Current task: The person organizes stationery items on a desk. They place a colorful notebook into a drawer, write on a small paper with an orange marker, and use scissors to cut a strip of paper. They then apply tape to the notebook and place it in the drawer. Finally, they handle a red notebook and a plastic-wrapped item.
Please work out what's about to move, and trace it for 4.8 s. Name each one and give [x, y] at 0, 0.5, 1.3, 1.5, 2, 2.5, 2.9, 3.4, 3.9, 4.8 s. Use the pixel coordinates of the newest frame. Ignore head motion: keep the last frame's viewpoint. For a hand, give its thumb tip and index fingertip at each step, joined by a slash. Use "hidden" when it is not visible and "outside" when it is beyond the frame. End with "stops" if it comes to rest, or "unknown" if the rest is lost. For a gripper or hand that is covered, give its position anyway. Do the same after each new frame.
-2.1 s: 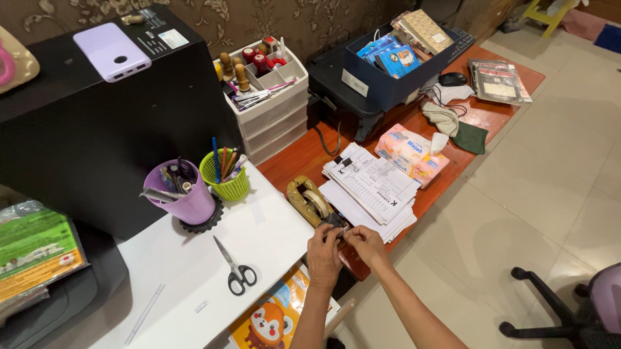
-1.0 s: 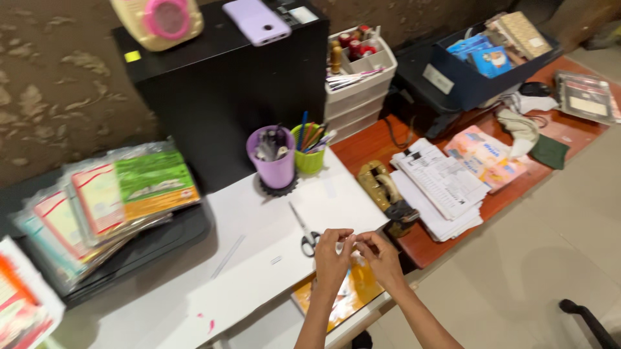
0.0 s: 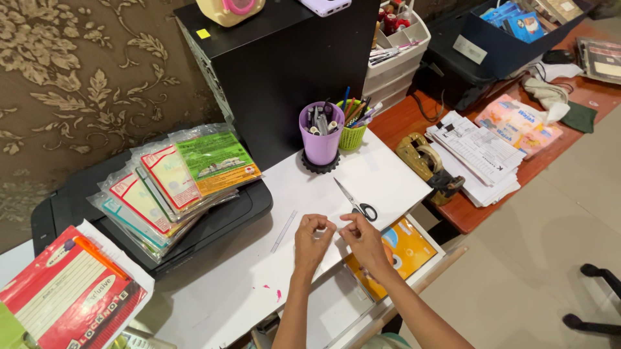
small white paper label: [318, 234] [318, 234] hidden hidden hidden [316, 206] [273, 179] [245, 159] [254, 162] [313, 160]
plastic packet with green side and pink-bordered side: [217, 159] [217, 159] [217, 159] [217, 159] [217, 159] [217, 159] [217, 159] [215, 156] [225, 161] [282, 187]
left hand: [333, 226]/[331, 227] [326, 229]/[323, 230] [326, 230]/[323, 231] [323, 228]/[320, 228] [297, 207]/[295, 202] [291, 211]/[290, 207] [218, 192]/[213, 181] [205, 177]/[182, 163] [216, 202]/[206, 187] [274, 236]/[264, 213]
right hand: [343, 232]/[341, 222] [338, 235]/[345, 229] [334, 235]/[342, 228] [334, 235]/[340, 226] [331, 236]/[340, 227] [317, 211]/[324, 202] [272, 188]/[280, 176] [244, 163]/[251, 154] [254, 167]/[259, 158] [297, 185]/[316, 162]

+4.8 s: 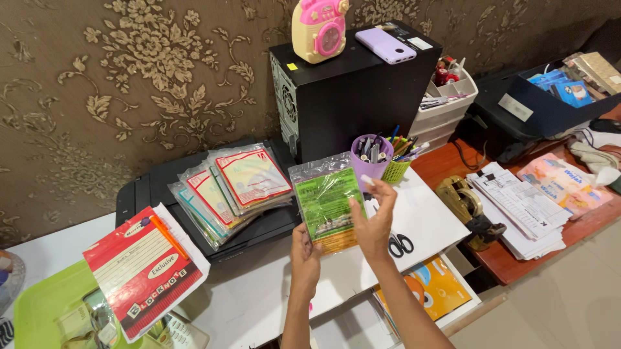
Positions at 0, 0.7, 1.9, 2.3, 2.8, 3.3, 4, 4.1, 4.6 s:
small white paper label: [368, 180] [377, 186] [362, 193] [377, 188] [394, 183] [346, 207] [333, 213] [333, 213] hidden
plastic packet with green side and pink-bordered side: [329, 204] [333, 214] [331, 207] [330, 209] [340, 217] stops
left hand: [320, 246]/[314, 223] [312, 216]/[315, 223] [326, 218]/[322, 201] [327, 222]/[330, 212] [317, 222]/[329, 209] [324, 223]/[327, 207] stops
right hand: [352, 200]/[373, 181] [355, 212]/[381, 189] [340, 222]/[363, 198] [341, 233]/[362, 201] [369, 211]/[400, 182] [355, 210]/[361, 187] [343, 207]/[344, 187] [342, 207]/[344, 186] [333, 214]/[346, 189]

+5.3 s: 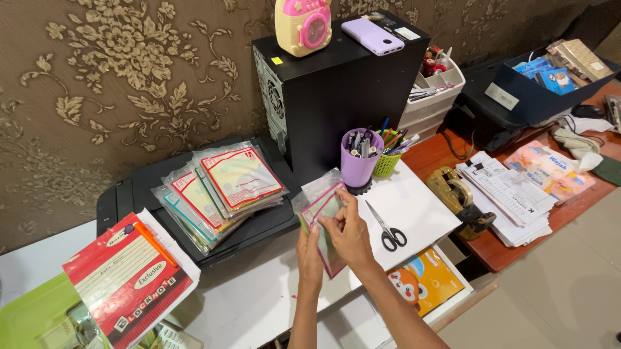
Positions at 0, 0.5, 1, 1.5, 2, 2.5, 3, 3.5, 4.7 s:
plastic packet with green side and pink-bordered side: [327, 221] [333, 229] [341, 238] [341, 219] [322, 178] [307, 172] [314, 166] stops
purple pen cup: [360, 157] [360, 157] [360, 157] [360, 157] [360, 157] [360, 157] [360, 157] [358, 159] [396, 144]
green mesh pencil cup: [388, 155] [388, 155] [388, 155] [388, 155] [388, 155] [388, 155] [388, 155] [388, 155] [421, 179]
left hand: [314, 226]/[317, 210] [322, 231]/[324, 218] [327, 232]/[326, 219] [330, 215]/[327, 214] [333, 209]/[316, 187] [327, 215]/[314, 195] [330, 214]/[313, 196] [375, 180]/[344, 157] [407, 158]/[382, 139]
right hand: [321, 219]/[338, 190] [330, 213]/[357, 181] [349, 213]/[348, 198] [354, 195]/[343, 185] [340, 162]/[330, 158] [321, 158]/[312, 152] [341, 172]/[339, 163] [394, 166]/[397, 147] [444, 184]/[444, 174]

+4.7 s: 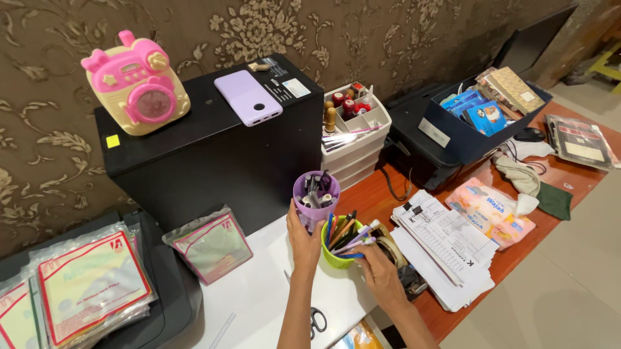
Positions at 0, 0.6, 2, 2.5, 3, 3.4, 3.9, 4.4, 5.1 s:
long thin paper strip: [222, 332] [222, 332] [222, 332] [222, 332] [222, 332] [222, 332] [212, 341] outside outside
red-bordered pale yellow plastic packet: [93, 284] [93, 284] [93, 284] [68, 284] [42, 303] [50, 304] stops
left hand: [323, 221]/[292, 199] [247, 272]/[219, 258] [87, 341]/[47, 330] outside outside outside outside outside outside
right hand: [359, 260]/[357, 249] [288, 270]/[285, 255] [137, 293]/[129, 276] [100, 319]/[94, 301] [81, 346]/[76, 317] [197, 333]/[197, 322] [225, 340]/[215, 330] outside outside

